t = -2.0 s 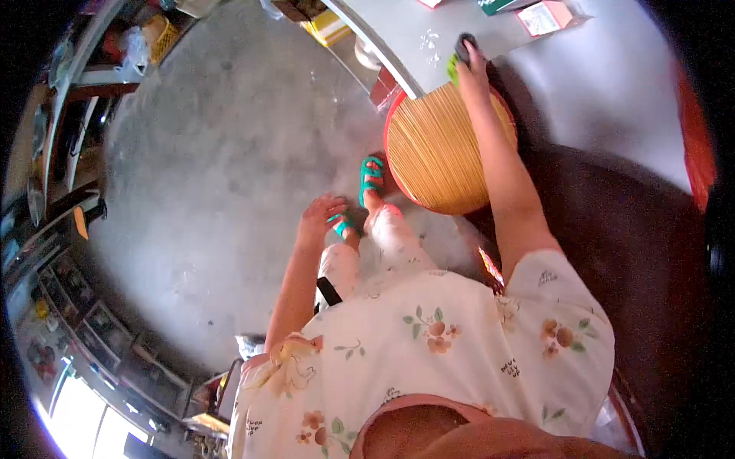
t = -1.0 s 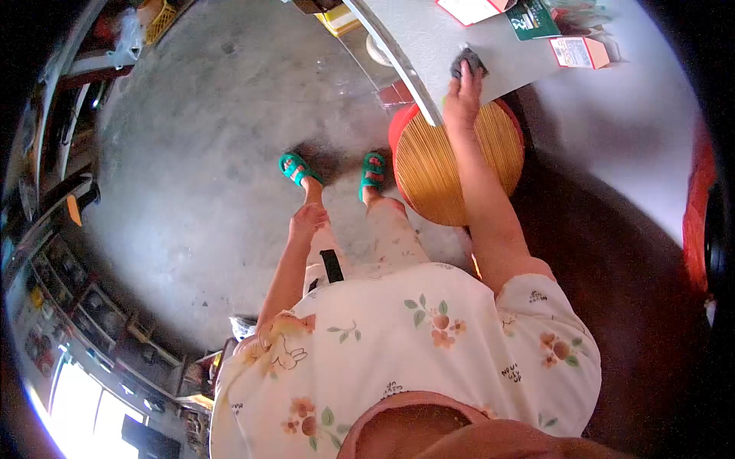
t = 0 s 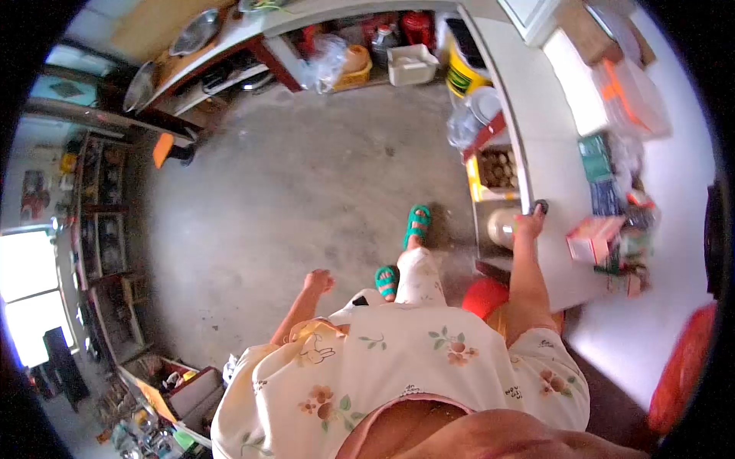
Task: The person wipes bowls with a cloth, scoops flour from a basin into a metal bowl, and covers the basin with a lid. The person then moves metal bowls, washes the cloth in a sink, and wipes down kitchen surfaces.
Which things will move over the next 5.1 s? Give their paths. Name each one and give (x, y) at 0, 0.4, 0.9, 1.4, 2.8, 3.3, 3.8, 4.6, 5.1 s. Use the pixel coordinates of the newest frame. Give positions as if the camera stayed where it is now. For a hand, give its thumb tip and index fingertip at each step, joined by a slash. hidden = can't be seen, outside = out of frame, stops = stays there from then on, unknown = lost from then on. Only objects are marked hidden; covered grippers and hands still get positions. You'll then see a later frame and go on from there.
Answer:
green and grey cleaning cloth: (536, 210) (494, 116) (362, 41) (256, 50) (155, 111) (108, 167) (97, 187) (97, 180) (101, 177)
wide steel basin: (140, 86) (140, 86) (140, 86) (140, 86) (123, 119) (93, 193) (86, 204) (88, 182) (93, 178)
left hand: (329, 270)/(332, 277) (324, 234)/(323, 233) (276, 212)/(278, 216) (187, 134)/(191, 134) (126, 141)/(127, 140) (100, 207)/(103, 206) (92, 216)/(95, 215) (85, 228)/(87, 227) (93, 228)/(95, 227)
right hand: (533, 210)/(538, 203) (492, 115)/(492, 108) (363, 34)/(363, 34) (257, 39)/(256, 41) (154, 101)/(156, 105) (101, 170)/(107, 174) (92, 189)/(95, 190) (94, 177)/(95, 180) (99, 173)/(100, 175)

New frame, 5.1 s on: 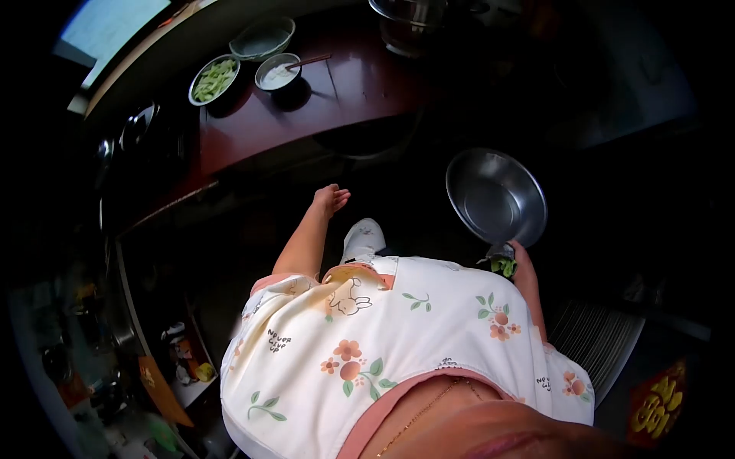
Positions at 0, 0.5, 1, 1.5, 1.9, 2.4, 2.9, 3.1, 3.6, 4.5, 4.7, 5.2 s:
green and grey cleaning cloth: (501, 260) (481, 220) (481, 227) (487, 233) (518, 247) (508, 226) (419, 176) (407, 178) (411, 124) (417, 133) (415, 132) (412, 121)
wide steel basin: (496, 199) (468, 160) (461, 166) (461, 164) (474, 175) (447, 169) (378, 153) (381, 157) (347, 136) stops
extra-large steel basin: (365, 135) (357, 147) (348, 162) stops
shiny steel bowl: hidden hidden (353, 153) (351, 160) (352, 151) (333, 163) (295, 169) (305, 155) (355, 88) (360, 100) (361, 95) (359, 84)
medium steel bowl: hidden hidden hidden hidden hidden (339, 170) (304, 181) (315, 166) (360, 89) (369, 103) (371, 101) (381, 92)
steel bowl with bright rim: hidden hidden (351, 169) (351, 169) (354, 168) (349, 172) (319, 174) (332, 155) (351, 82) stops
left hand: (336, 184)/(342, 187) (338, 147)/(340, 151) (330, 191)/(334, 196) (333, 165)/(327, 170) (334, 158)/(335, 160) (321, 190)/(324, 194) (284, 204)/(286, 204) (293, 188)/(297, 188) (332, 110)/(333, 115) (332, 111)/(329, 108) (333, 99)/(329, 91) (331, 86)/(330, 83)
right hand: (510, 240)/(502, 242) (479, 215)/(480, 209) (477, 226)/(488, 212) (494, 206)/(489, 211) (518, 216)/(516, 227) (500, 196)/(500, 211) (406, 156)/(409, 170) (398, 154)/(407, 169) (402, 94)/(408, 109) (416, 107)/(416, 110) (415, 108)/(415, 113) (413, 98)/(413, 104)

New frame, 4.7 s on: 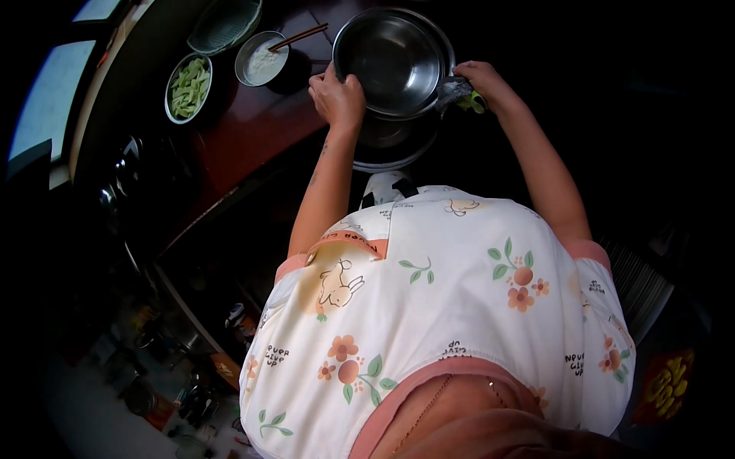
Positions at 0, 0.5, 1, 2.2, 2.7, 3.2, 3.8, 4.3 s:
green and grey cleaning cloth: (461, 94) (458, 85) (489, 80) (540, 138) (525, 138) (480, 133) (498, 160) (465, 111)
shiny steel bowl: (387, 63) (382, 49) (295, 64) (390, 50) (408, 36) (413, 71) (422, 130) (380, 109)
medium steel bowl: (397, 63) (409, 49) (433, 33) (519, 79) (503, 81) (434, 93) (439, 145) (390, 116)
steel bowl with bright rim: (395, 75) (395, 75) (395, 75) (398, 56) (428, 46) (422, 80) (426, 135) (384, 110)
left hand: (348, 73)/(337, 61) (340, 58)/(336, 52) (260, 96)/(260, 90) (348, 62)/(328, 61) (371, 58)/(371, 60) (363, 84)/(346, 81) (397, 156)/(399, 161) (359, 119)/(361, 120)
right hand: (456, 64)/(454, 68) (454, 55)/(454, 62) (495, 49)/(491, 49) (556, 117)/(552, 116) (537, 112)/(531, 111) (475, 99)/(469, 93) (480, 132)/(478, 141) (467, 82)/(458, 87)

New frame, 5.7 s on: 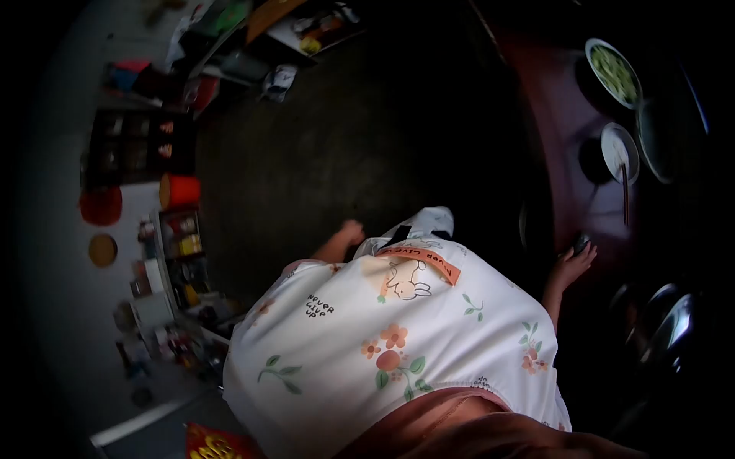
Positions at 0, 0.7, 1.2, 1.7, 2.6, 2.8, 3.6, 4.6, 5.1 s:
green and grey cleaning cloth: (580, 246) (401, 129) (355, 67) outside outside outside outside outside outside
left hand: (360, 238)/(356, 235) (323, 235)/(323, 235) (301, 190)/(299, 193) (310, 113)/(310, 115) outside outside outside outside outside
right hand: (575, 247)/(590, 242) (399, 115)/(397, 121) (355, 53)/(350, 62) outside outside outside outside outside outside

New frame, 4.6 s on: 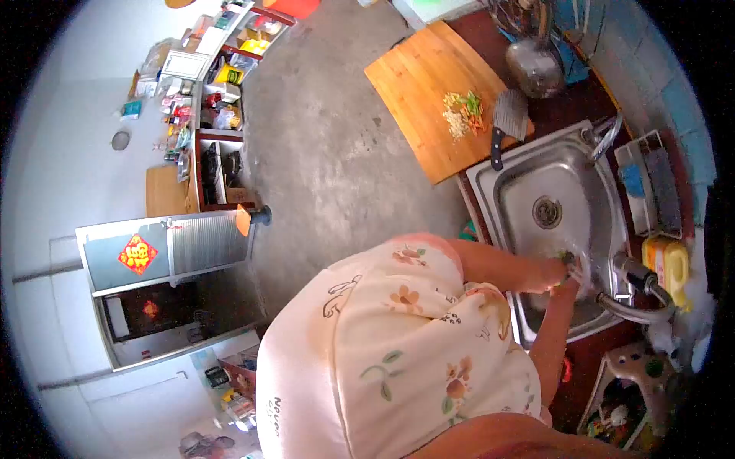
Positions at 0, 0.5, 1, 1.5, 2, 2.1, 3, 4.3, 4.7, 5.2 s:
green and grey cleaning cloth: (565, 270) (567, 237) (566, 258) (572, 276) (550, 274) hidden hidden (548, 273) (563, 258) (556, 286)
left hand: (570, 258)/(571, 256) (573, 243)/(576, 245) (570, 237)/(573, 240) (573, 259)/(576, 266) (566, 274)/(566, 285) (568, 281)/(568, 284) (557, 292)/(550, 291) (556, 250)/(559, 259) (567, 252)/(568, 260) (572, 270)/(572, 274)
right hand: (571, 250)/(556, 247) (570, 251)/(568, 242) (569, 253)/(573, 245) (572, 251)/(565, 245) (568, 264)/(566, 257) (573, 267)/(570, 260) (571, 281)/(567, 271) (550, 280)/(563, 274) (560, 270)/(559, 265) (559, 291)/(565, 288)

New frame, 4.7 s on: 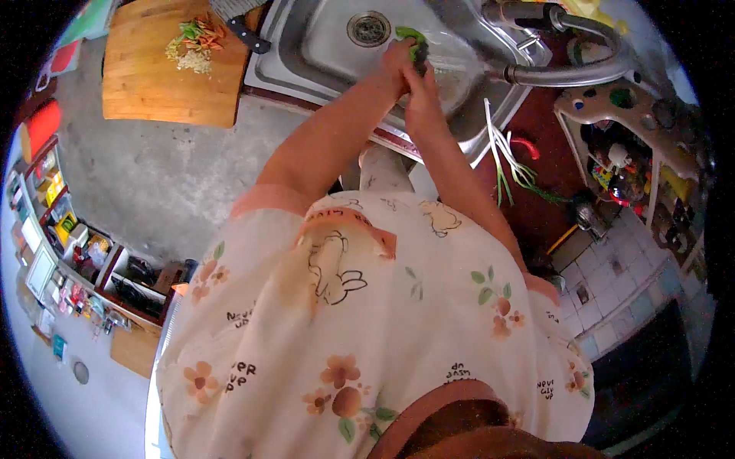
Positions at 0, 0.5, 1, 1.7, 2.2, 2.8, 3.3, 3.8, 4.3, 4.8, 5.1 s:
green and grey cleaning cloth: (415, 49) (435, 79) (440, 89) (428, 85) (395, 62) hidden hidden (412, 88) (217, 201) (128, 257) (106, 276)
left hand: (413, 41)/(423, 47) (437, 52)/(442, 55) (460, 81)/(455, 85) (442, 91)/(442, 100) (406, 62)/(411, 61) (430, 95)/(420, 91) (425, 87)/(428, 72) (392, 99)/(381, 78) (219, 226)/(203, 199) (127, 262)/(129, 252) (110, 284)/(111, 275)
right hand: (421, 64)/(417, 59) (441, 83)/(446, 74) (488, 49)/(488, 47) (443, 60)/(432, 65) (431, 91)/(424, 56) (432, 73)/(432, 57) (421, 89)/(429, 85) (425, 100)/(427, 77) (211, 194)/(213, 180) (116, 259)/(120, 253) (97, 279)/(99, 271)

